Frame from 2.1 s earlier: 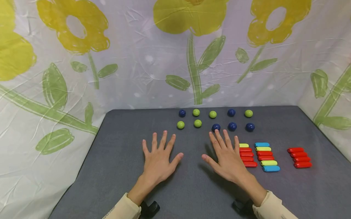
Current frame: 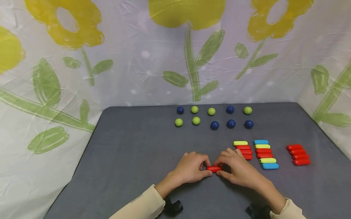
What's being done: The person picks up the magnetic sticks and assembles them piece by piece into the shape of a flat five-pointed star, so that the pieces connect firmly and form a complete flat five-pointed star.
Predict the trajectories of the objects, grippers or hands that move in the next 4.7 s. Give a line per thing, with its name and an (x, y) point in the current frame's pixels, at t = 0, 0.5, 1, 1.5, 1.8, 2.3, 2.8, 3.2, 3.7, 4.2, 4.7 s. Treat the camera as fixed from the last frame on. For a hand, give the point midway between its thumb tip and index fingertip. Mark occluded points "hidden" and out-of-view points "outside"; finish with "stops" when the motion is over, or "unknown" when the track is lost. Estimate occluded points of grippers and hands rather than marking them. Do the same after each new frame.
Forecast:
red magnetic stick: (214, 169) (200, 163) (193, 156) (193, 154) (193, 154) (194, 151) (194, 151) (189, 150) (185, 156) (188, 155) (188, 153)
green magnetic ball: (179, 122) (179, 122) (179, 122) (179, 122) (179, 122) (184, 145) (183, 148) (181, 146) (181, 144) (179, 145) (178, 150)
left hand: (206, 170) (194, 164) (186, 157) (177, 145) (179, 124) (183, 145) (184, 149) (183, 147) (182, 151) (184, 154) (184, 154)
right hand: (210, 169) (195, 165) (189, 158) (188, 156) (188, 155) (188, 153) (189, 154) (188, 154) (189, 154) (190, 153) (208, 126)

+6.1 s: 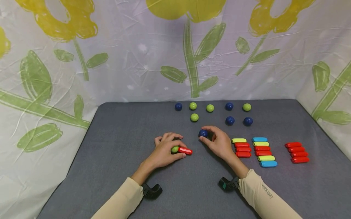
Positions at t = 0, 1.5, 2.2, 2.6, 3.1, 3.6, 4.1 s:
red magnetic stick: (185, 151) (186, 148) (185, 147) (185, 147) (184, 145) stops
green magnetic ball: (174, 149) (175, 148) (175, 146) (175, 143) (177, 137) (179, 134) (180, 134)
dark blue magnetic ball: (203, 134) (197, 149) (196, 149) (195, 151) (192, 153) (190, 153) (187, 153)
left hand: (182, 151) (182, 149) (182, 146) (182, 144) (178, 139) (186, 150) (186, 152)
right hand: (196, 133) (190, 149) stops

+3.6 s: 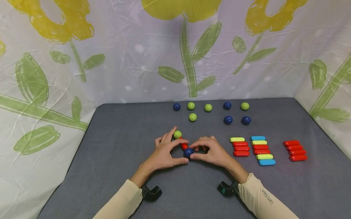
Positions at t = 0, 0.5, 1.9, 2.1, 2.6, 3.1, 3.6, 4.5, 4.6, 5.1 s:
red magnetic stick: (184, 145) (182, 144) (181, 142) (181, 142) (182, 142) (180, 138) (177, 140) (177, 143) (177, 143) (171, 138)
red magnetic stick: (241, 154) (241, 154) (208, 159) (201, 158) (197, 156) (194, 156) (189, 158) (189, 159) (189, 159) (186, 150)
green magnetic ball: (177, 134) (178, 134) (178, 133) (177, 134) (178, 134) (179, 129) (174, 132) (174, 133) (174, 133) (168, 129)
dark blue magnetic ball: (189, 153) (185, 153) (185, 152) (186, 152) (185, 152) (183, 149) (179, 152) (179, 154) (178, 154) (174, 148)
green magnetic ball: (192, 117) (192, 117) (192, 117) (192, 117) (192, 117) (192, 117) (192, 117) (192, 117) (192, 118) (194, 138)
left hand: (184, 150) (185, 152) (184, 152) (184, 152) (184, 152) (183, 149) (182, 155) (183, 157) (182, 157) (180, 150)
right hand: (186, 153) (187, 151) (201, 159) (193, 157) (189, 157) (190, 157) (191, 153) (187, 119) (186, 120) (188, 138)

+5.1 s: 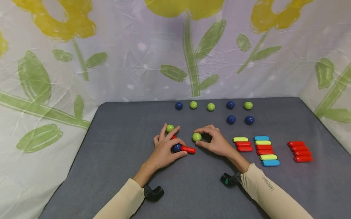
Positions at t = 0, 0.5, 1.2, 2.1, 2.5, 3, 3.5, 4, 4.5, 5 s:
red magnetic stick: (173, 137) (172, 136) (179, 132) stops
red magnetic stick: (245, 149) (245, 149) (245, 149) (245, 149) (222, 156) (214, 156) (216, 152) (217, 151) (214, 147) (201, 128)
green magnetic ball: (170, 128) (169, 127) (180, 125) stops
green magnetic ball: (196, 137) (199, 149) (194, 158) stops
left hand: (182, 150) (181, 147) (184, 152) (184, 153) (186, 154) (186, 153) (182, 143) (183, 144) (185, 151) (179, 145)
right hand: (191, 137) (192, 150) (197, 155) (237, 151) (215, 157) (205, 158) (208, 152) (209, 151) (206, 147) (194, 128)

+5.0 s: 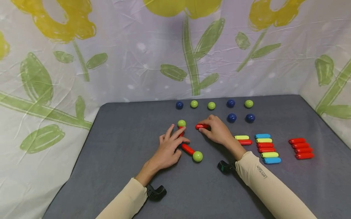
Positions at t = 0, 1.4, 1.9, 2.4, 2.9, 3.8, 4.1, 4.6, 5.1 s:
red magnetic stick: (181, 132) (213, 144) (215, 145) (214, 145) (212, 146) (215, 168) (216, 181) (215, 183) (208, 158)
red magnetic stick: (188, 149) (215, 165) (223, 166) (221, 167) (222, 169) (233, 189) (235, 203) (236, 205) (222, 178)
red magnetic stick: (202, 127) (201, 126) (202, 127) (191, 141) (192, 142) (192, 172) (191, 189) (191, 192) (186, 159)
red magnetic stick: (245, 142) (245, 142) (245, 142) (245, 142) (245, 142) (245, 142) (245, 142) (246, 144) (189, 137)
yellow magnetic stick: (242, 137) (242, 137) (242, 137) (242, 137) (242, 137) (242, 137) (242, 137) (239, 138) (183, 133)
green magnetic ball: (182, 124) (207, 136) (206, 137) (204, 138) (203, 141) (202, 164) (201, 178) (201, 181) (197, 153)
green magnetic ball: (197, 156) (209, 178) (221, 179) (219, 180) (222, 183) (237, 205) (241, 216) (231, 204) (223, 194)
left hand: (180, 144) (202, 168) (197, 127) (187, 142) (188, 143) (198, 136) (220, 137) (234, 141) (182, 136)
right hand: (195, 127) (206, 143) (205, 144) (204, 143) (201, 143) (200, 162) (200, 175) (200, 177) (196, 152)

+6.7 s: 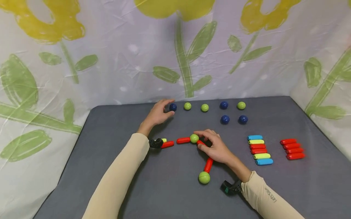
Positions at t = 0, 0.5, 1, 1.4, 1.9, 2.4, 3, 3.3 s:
red magnetic stick: (201, 144) (202, 144) (201, 144) hidden hidden hidden hidden (213, 153)
red magnetic stick: (208, 165) (209, 165) (210, 167) (212, 173) (212, 172) (211, 170) (210, 170) (208, 166)
red magnetic stick: (183, 141) (183, 140) (185, 141) (187, 145) (189, 143) (191, 140) (192, 139) (197, 134)
red magnetic stick: (167, 144) (167, 144) (167, 144) (167, 144) (166, 144) (169, 145) (172, 144) (177, 135)
yellow magnetic stick: (163, 141) (163, 141) (163, 141) (163, 141) (163, 141) (163, 141) (163, 141) (156, 142)
green magnetic ball: (194, 138) (194, 138) (196, 140) (198, 144) (200, 143) (202, 140) (203, 139) (207, 137)
green magnetic ball: (204, 178) (204, 178) (205, 180) (207, 187) (206, 185) (203, 181) (202, 180) (197, 174)
dark blue magnetic ball: (173, 107) (166, 117) (176, 149) (174, 147) (177, 145) (180, 140) (181, 138) (187, 132)
left hand: (171, 108) (166, 117) (175, 148) (175, 148) (171, 142) (166, 146) (165, 143) (156, 142)
right hand: (192, 138) (190, 138) (183, 142) (184, 146) (185, 144) (187, 141) (189, 139) (193, 134)

